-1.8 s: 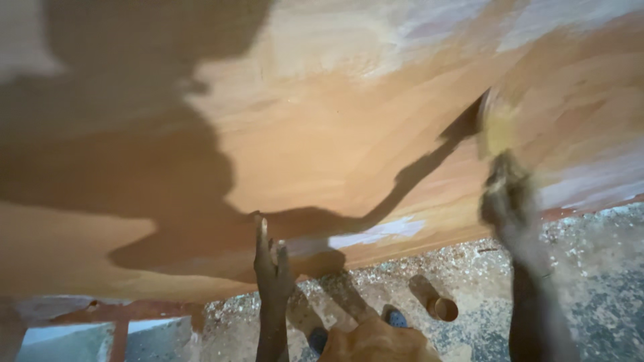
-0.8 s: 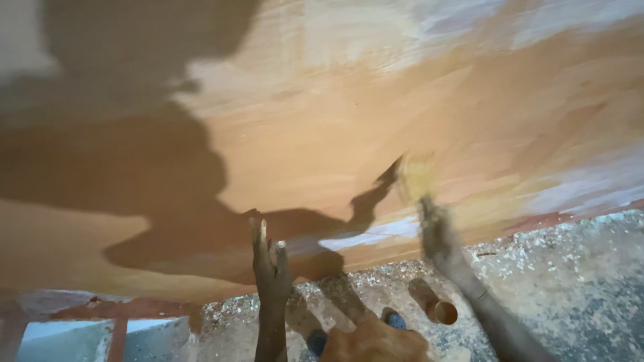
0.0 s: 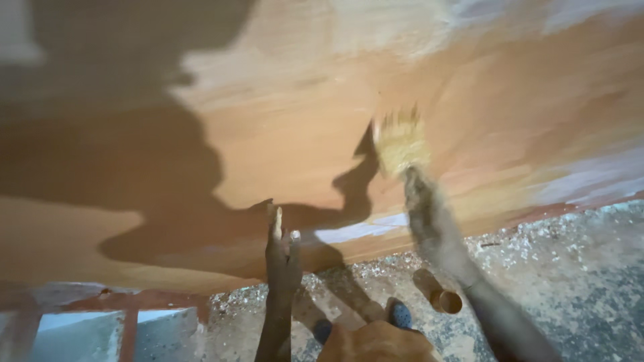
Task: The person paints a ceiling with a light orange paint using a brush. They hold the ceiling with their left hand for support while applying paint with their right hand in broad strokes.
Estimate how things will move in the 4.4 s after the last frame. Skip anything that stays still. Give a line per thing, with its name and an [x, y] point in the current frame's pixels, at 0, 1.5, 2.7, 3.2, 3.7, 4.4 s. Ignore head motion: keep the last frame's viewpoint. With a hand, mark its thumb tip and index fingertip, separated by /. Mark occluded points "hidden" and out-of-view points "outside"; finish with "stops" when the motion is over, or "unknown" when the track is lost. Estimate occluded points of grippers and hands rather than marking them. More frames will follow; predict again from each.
wide paint brush: [404, 149] [307, 214] [227, 167] [252, 262] [330, 183] [364, 221]
left hand: [296, 231]/[276, 209] [254, 242]/[227, 215] [221, 255]/[189, 227] [201, 261]/[171, 237] [244, 254]/[217, 223] [260, 249]/[239, 219]
right hand: [425, 205]/[418, 169] [331, 260]/[327, 223] [264, 247]/[258, 194] [261, 284]/[261, 265] [334, 251]/[337, 214] [358, 251]/[363, 237]

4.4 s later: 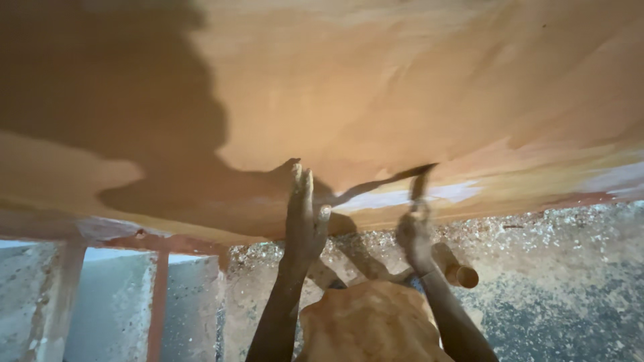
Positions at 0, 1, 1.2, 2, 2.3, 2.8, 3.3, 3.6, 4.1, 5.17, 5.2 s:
wide paint brush: [419, 189] [363, 222] [400, 191] [427, 190] [592, 165] [472, 181] outside [475, 188] [531, 188] [509, 170] [519, 161]
left hand: [324, 205]/[305, 171] [356, 202]/[332, 167] [372, 197]/[348, 163] [435, 187]/[418, 147] [458, 181]/[439, 144] [477, 181]/[450, 146] [495, 176]/[467, 144] [496, 177]/[468, 143] [479, 181]/[462, 145] [479, 188]/[459, 152] [479, 189]/[459, 153]
right hand: [409, 219]/[414, 205] [377, 230]/[379, 215] [413, 228]/[414, 207] [447, 225]/[446, 201] [577, 202]/[589, 182] [498, 210]/[498, 186] [620, 199]/[633, 184] [473, 220]/[482, 197] [534, 221]/[539, 199] [530, 208]/[521, 180] [544, 210]/[537, 177]

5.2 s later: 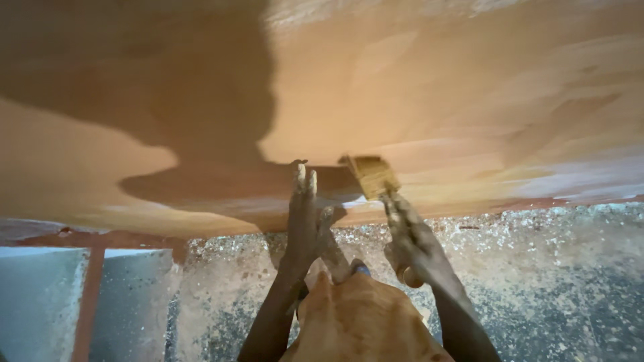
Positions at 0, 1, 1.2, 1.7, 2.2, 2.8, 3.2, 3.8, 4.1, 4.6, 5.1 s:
wide paint brush: [376, 179] [421, 165] [396, 176] [415, 183] [417, 198] [530, 142] [440, 204] [547, 152] [477, 209] outside [485, 183]
left hand: [332, 207]/[309, 171] [344, 208]/[322, 171] [350, 210]/[329, 169] [359, 209]/[340, 171] [367, 211]/[349, 172] [379, 211]/[363, 171] [373, 204]/[356, 167] [376, 202]/[362, 165] [371, 201]/[354, 165] [373, 200]/[358, 162] [371, 199]/[353, 161]
right hand: [394, 230]/[392, 196] [424, 228]/[431, 191] [401, 217]/[404, 191] [426, 229]/[426, 211] [420, 230]/[424, 207] [518, 212]/[526, 182] [444, 230]/[447, 215] [545, 201]/[554, 176] [481, 228]/[481, 212] outside [492, 220]/[492, 196]

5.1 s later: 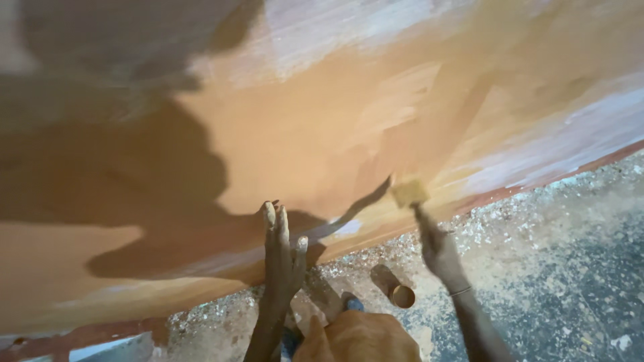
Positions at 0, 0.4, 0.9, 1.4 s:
wide paint brush: [410, 194] [394, 192] [448, 52] [367, 234]
right hand: [424, 227]/[419, 205] [416, 230]/[407, 209] [471, 155]/[468, 110] [373, 265]/[373, 242]

